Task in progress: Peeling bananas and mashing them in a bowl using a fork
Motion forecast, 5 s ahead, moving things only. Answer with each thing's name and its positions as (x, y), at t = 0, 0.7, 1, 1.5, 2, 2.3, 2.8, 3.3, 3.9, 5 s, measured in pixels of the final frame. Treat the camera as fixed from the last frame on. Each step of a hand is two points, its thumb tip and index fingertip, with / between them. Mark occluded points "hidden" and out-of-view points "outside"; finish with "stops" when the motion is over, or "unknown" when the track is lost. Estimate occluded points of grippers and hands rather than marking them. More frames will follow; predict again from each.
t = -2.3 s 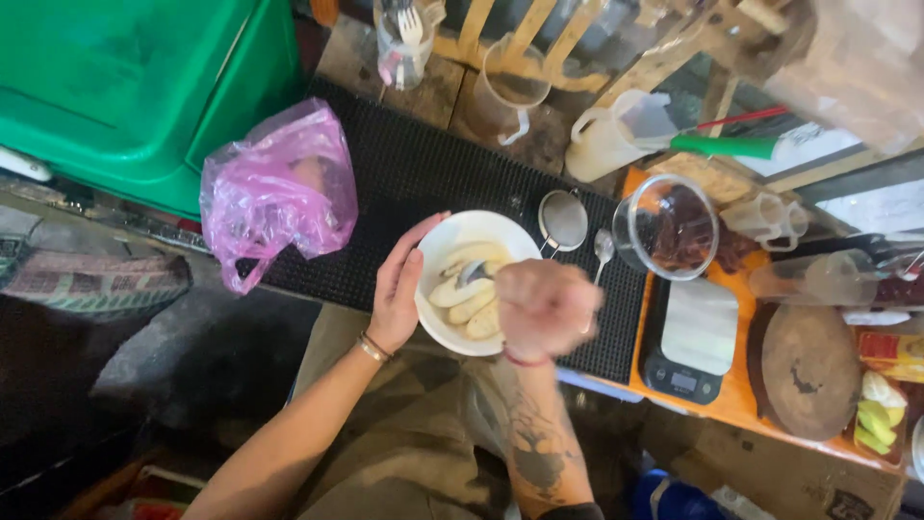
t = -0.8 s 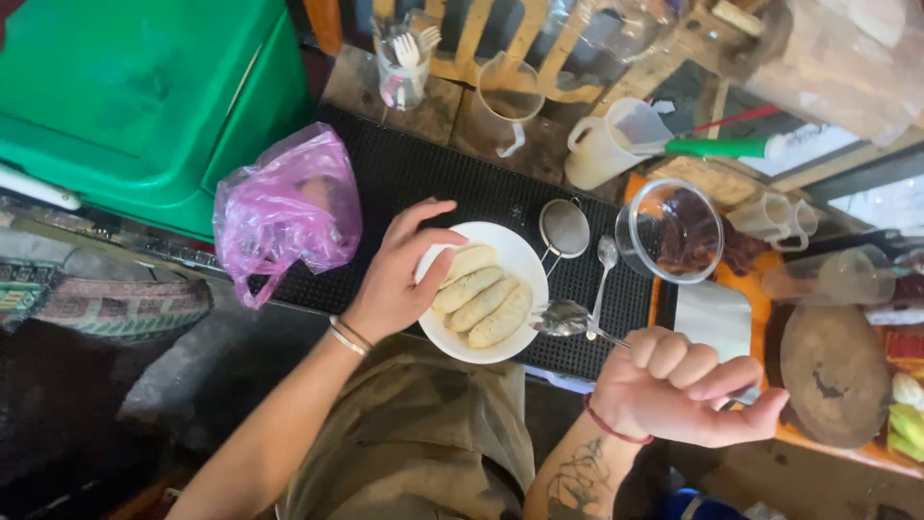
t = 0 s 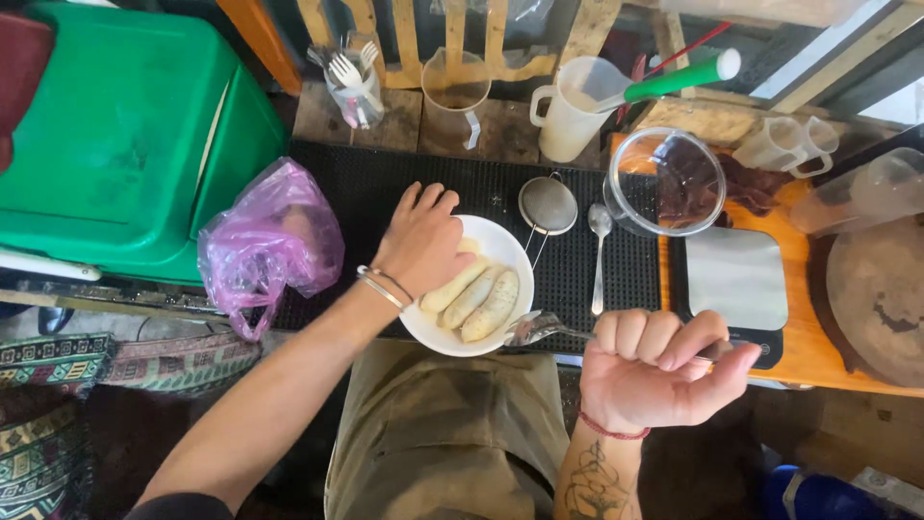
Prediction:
metal spork: (563, 331) (576, 341) (575, 338) (576, 315) (549, 327) (526, 346) (502, 356) (486, 338) stops
peeled banana: (465, 248) (420, 292) (423, 294) (432, 312) (424, 315) (409, 310) (392, 316) (405, 324) (407, 331) (411, 327)
left hand: (475, 259)/(453, 233) (431, 258)/(427, 273) (415, 281)/(435, 280) (427, 331)/(420, 307) (418, 334)/(410, 299) (406, 319)/(393, 304) (397, 333)/(381, 303) (417, 340)/(397, 313) (416, 341)/(397, 323) (417, 337)/(399, 320)
right hand: (749, 353)/(670, 365) (743, 349)/(669, 370) (739, 348)/(665, 368) (729, 349)/(657, 366) (614, 343)/(570, 331) (569, 384)/(558, 366) (526, 404)/(514, 400) (502, 380)/(490, 354) stops

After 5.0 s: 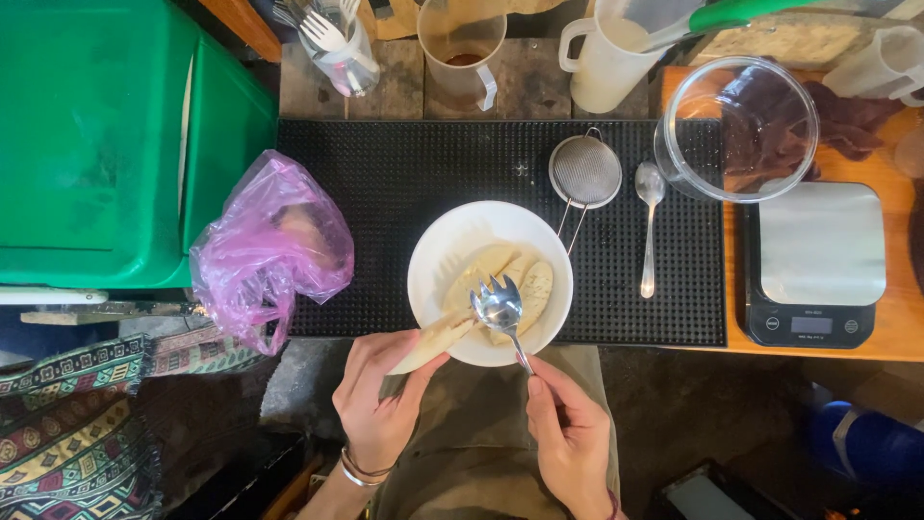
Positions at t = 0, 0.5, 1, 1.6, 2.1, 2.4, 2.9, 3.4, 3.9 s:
metal spork: (515, 341) (509, 342) (509, 341) (504, 343) (496, 346) (492, 346) (484, 351) (482, 354) (465, 367)
peeled banana: (432, 342) (429, 343) (423, 335) (421, 334) (421, 335) (420, 334) (418, 334) (420, 335) (413, 340)
left hand: (439, 353)/(416, 340) (440, 351)/(415, 338) (430, 346)/(413, 328) (430, 345)/(412, 325) (430, 345)/(410, 324) (431, 343)/(408, 323) (429, 341)/(410, 321) (429, 338)/(408, 318) (419, 343)/(408, 323)
right hand: (535, 387)/(522, 360) (527, 389)/(516, 361) (534, 384)/(521, 360) (526, 386)/(515, 363) (518, 389)/(505, 367) (515, 390)/(502, 365) (507, 395)/(494, 369) (501, 399)/(486, 373) (499, 403)/(475, 382)

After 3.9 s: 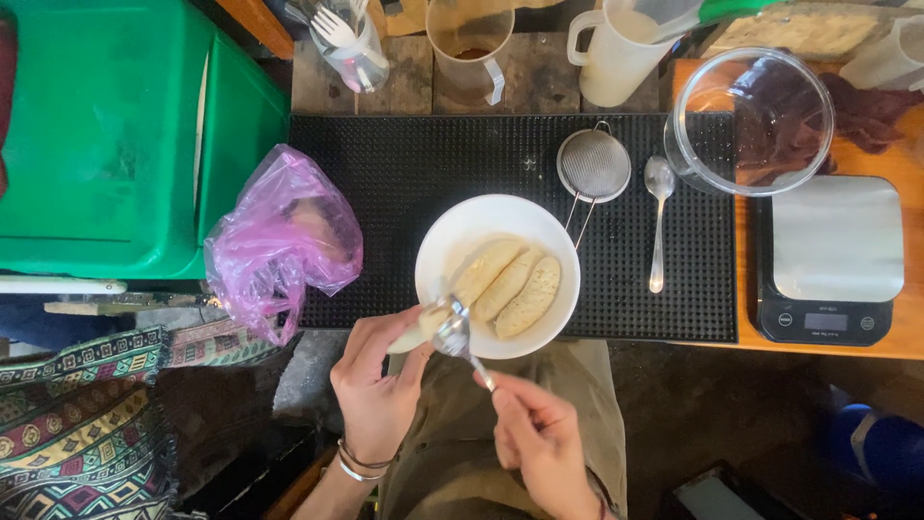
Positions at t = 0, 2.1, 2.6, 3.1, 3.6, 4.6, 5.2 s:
metal spork: (472, 360) (663, 309) (646, 306) (737, 389) (567, 309) (506, 286) (495, 278)
peeled banana: (420, 329) hidden hidden (412, 277) stops
right hand: (506, 395)/(482, 375) (644, 318)/(638, 317) (634, 318)/(634, 315) (732, 442)/(727, 408) (624, 367)/(604, 331) (632, 265)/(572, 298) (555, 294)/(561, 326)

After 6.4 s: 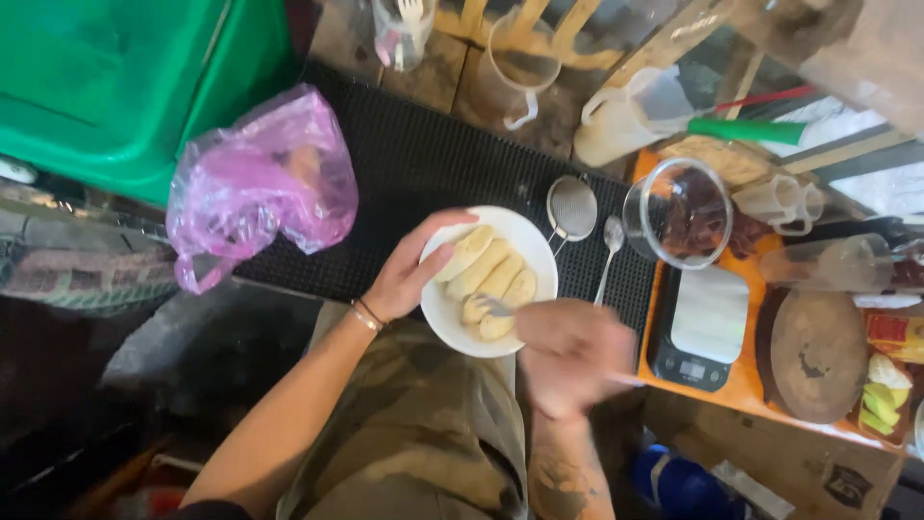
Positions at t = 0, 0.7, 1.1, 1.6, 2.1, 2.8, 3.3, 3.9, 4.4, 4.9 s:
metal spork: (505, 309) (497, 305) (499, 292) (515, 276) (514, 270) (515, 261) (498, 265) (509, 252) stops
white bowl: (488, 280) (486, 288) (498, 288) (509, 290) (520, 287) (506, 285) (513, 288) (514, 287) (514, 283) (512, 293)
right hand: (566, 307)/(560, 364) (513, 314)/(530, 332) (588, 269)/(544, 304) (573, 249)/(539, 293) (568, 235)/(538, 295) (541, 247)/(519, 277) (579, 239)/(557, 282) (588, 240)/(581, 278) (567, 224)/(558, 278) (648, 285)/(603, 326)

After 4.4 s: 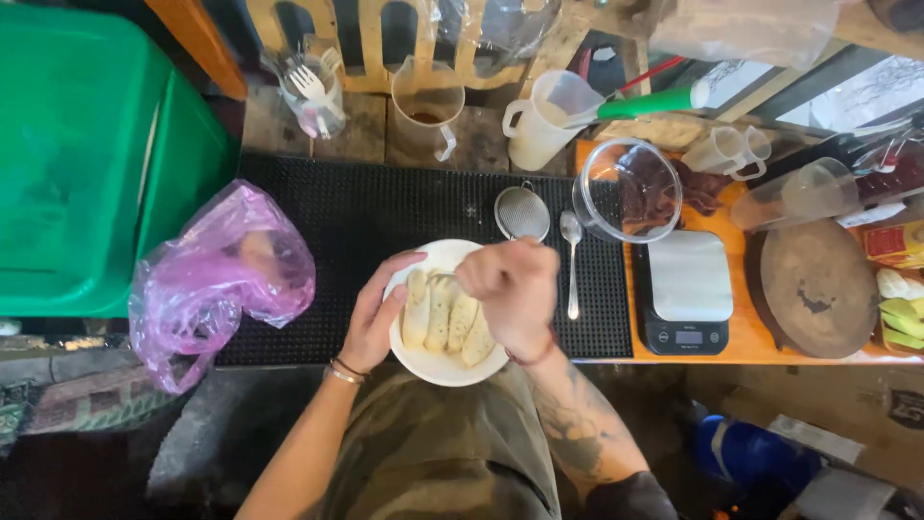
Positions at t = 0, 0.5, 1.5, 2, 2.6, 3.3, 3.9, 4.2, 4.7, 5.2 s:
metal spork: (450, 277) (458, 282) (471, 289) (498, 286) (506, 287) (491, 325) (472, 329) (451, 326) (504, 320) (475, 321)
right hand: (495, 241)/(505, 293) (565, 284)/(543, 330) (512, 253)/(496, 296) (604, 281)/(570, 325) (583, 288)/(558, 332) (596, 369)/(600, 378) (605, 305)/(554, 347) (551, 327)/(539, 366) (602, 312)/(595, 337) (519, 302)/(524, 346)

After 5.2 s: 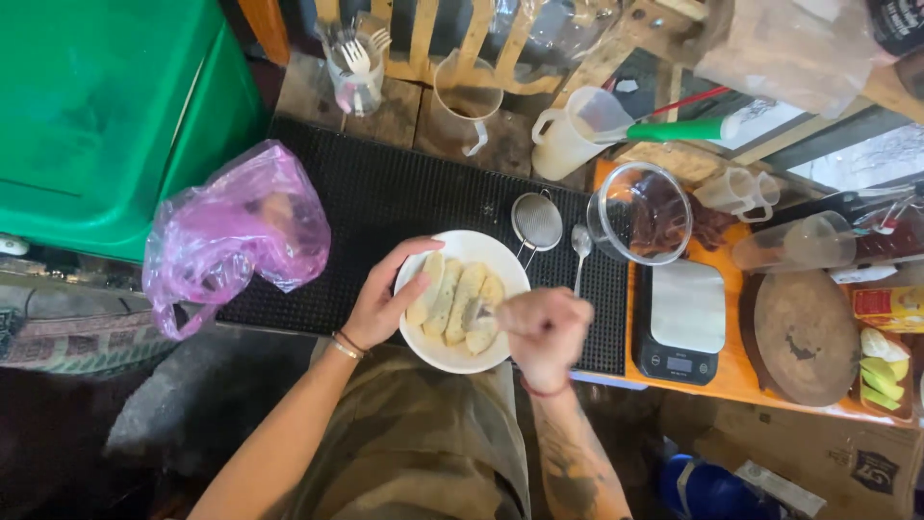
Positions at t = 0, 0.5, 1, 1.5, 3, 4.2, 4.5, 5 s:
metal spork: (488, 312) (499, 315) (485, 316) (476, 321) (517, 325) (531, 305) (522, 304) (496, 292)
right hand: (534, 299)/(532, 343) (568, 317)/(561, 347) (573, 300)/(540, 344) (545, 307)/(538, 351) (566, 342)/(584, 368) (536, 302)/(533, 334) (539, 318)/(533, 332) (569, 287)/(560, 333)

